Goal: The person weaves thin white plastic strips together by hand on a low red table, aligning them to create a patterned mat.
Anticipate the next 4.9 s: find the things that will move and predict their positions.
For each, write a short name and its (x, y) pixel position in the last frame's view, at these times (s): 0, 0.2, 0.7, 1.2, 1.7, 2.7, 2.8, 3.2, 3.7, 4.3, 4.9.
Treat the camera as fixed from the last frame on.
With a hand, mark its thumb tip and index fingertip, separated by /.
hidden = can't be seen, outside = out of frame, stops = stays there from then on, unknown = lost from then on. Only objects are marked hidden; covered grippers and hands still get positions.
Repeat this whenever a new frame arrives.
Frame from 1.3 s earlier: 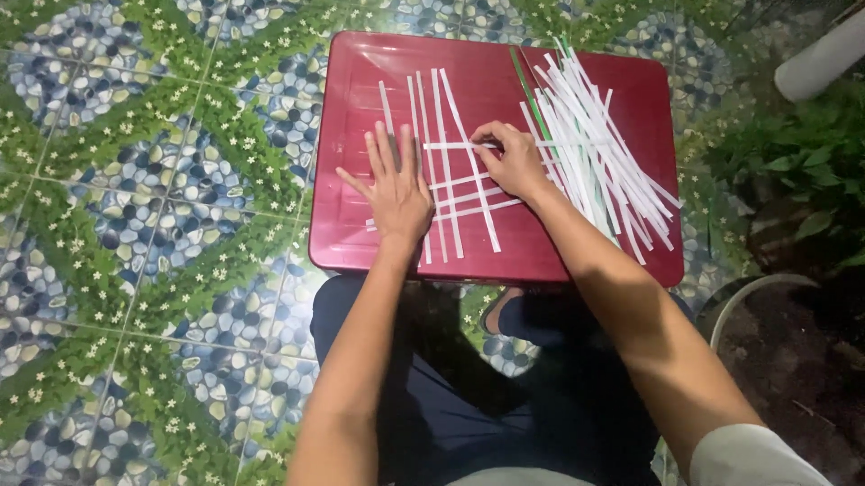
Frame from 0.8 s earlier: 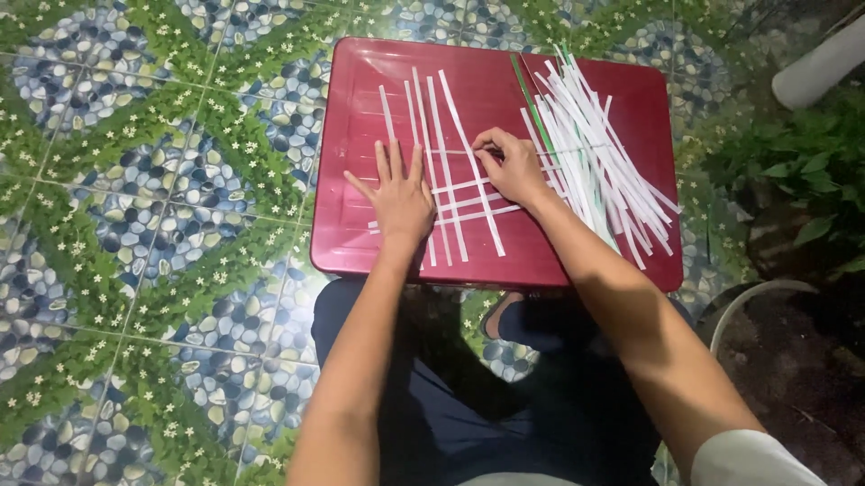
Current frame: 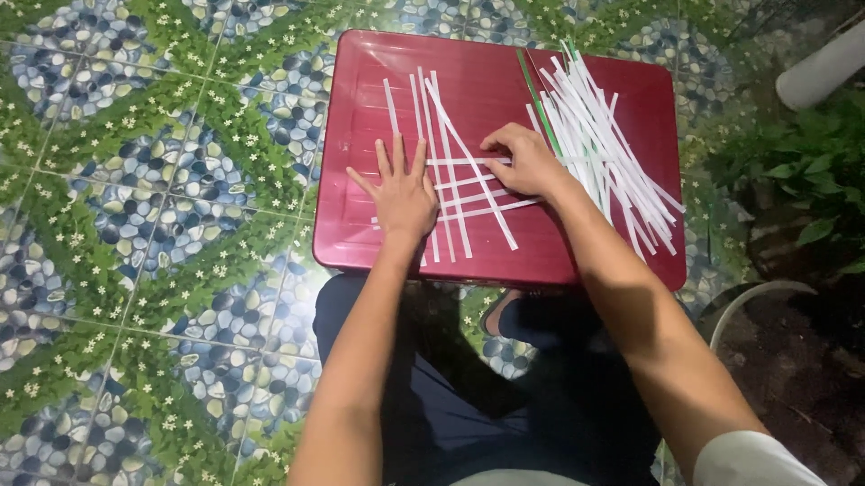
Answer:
right hand: (488, 162)/(483, 147) (492, 166)/(487, 157) (482, 181)/(465, 155) (497, 226)/(471, 164) (521, 228)/(492, 160) (521, 228)/(531, 212) (524, 228)/(528, 219) (498, 243)/(504, 232) (512, 155)/(510, 145) (492, 163)/(493, 161) (481, 160)/(480, 155)

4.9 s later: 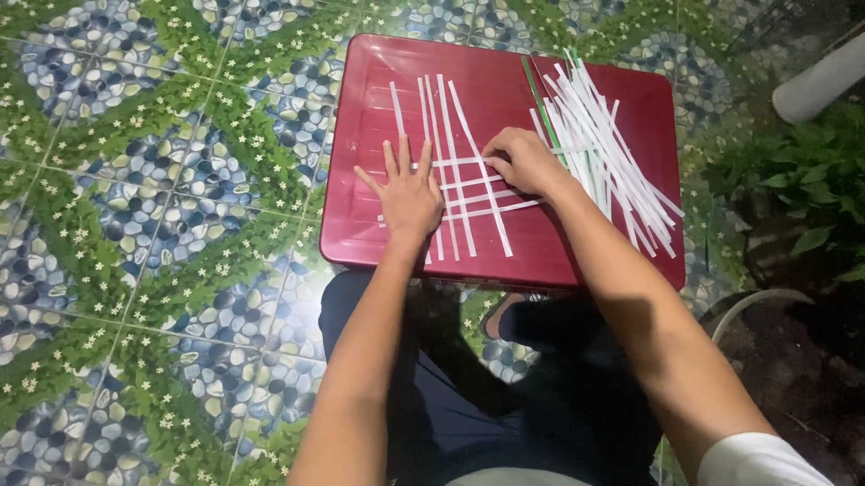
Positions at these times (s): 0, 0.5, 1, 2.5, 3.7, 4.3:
thin white plastic strip: (519, 155) (517, 155) (518, 156) (506, 157) (502, 156) (493, 157)
left hand: (429, 175)/(430, 143) (429, 176)/(430, 140) (432, 170)/(427, 136) (387, 179)/(392, 154) (386, 185)/(403, 159) (385, 184)/(404, 157)
right hand: (486, 162)/(485, 157) (488, 158)/(484, 153) (487, 159)/(482, 153) (498, 162)/(495, 155) (426, 170)/(422, 166) (429, 175)/(412, 145)

